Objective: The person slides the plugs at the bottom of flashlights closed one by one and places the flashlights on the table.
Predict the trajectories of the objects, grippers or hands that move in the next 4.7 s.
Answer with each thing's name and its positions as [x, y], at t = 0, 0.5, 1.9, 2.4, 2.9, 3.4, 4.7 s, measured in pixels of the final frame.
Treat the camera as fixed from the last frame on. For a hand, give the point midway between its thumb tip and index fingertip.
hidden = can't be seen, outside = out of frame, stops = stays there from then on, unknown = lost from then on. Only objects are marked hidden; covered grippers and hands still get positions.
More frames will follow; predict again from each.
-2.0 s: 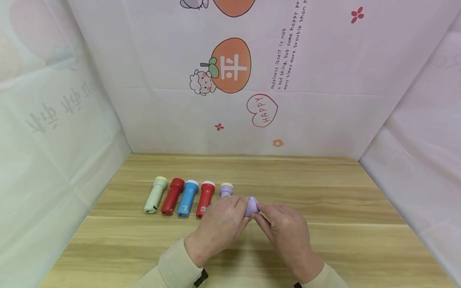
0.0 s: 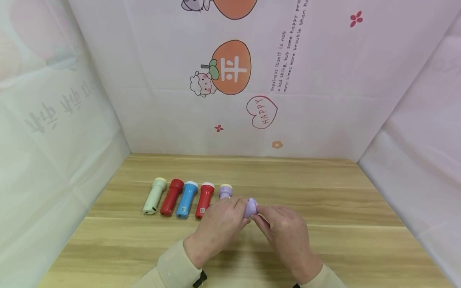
left hand: [253, 211] [253, 211] [255, 209] [254, 210] [254, 210] [255, 211] [262, 218]
right hand: [258, 213] [257, 213] [259, 212] [258, 213] [258, 214] [260, 215] [274, 204]

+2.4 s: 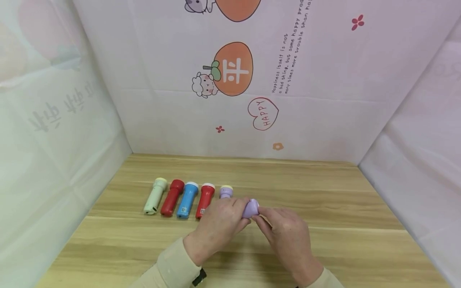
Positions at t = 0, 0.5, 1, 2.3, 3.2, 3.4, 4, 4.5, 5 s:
purple flashlight with yellow rim: [249, 209] [249, 209] [251, 209] [248, 209] [247, 198] stops
left hand: [255, 211] [255, 211] [256, 212] [262, 219] [258, 214] stops
right hand: [259, 214] [259, 215] [261, 216] [275, 205] [278, 205] [277, 205] stops

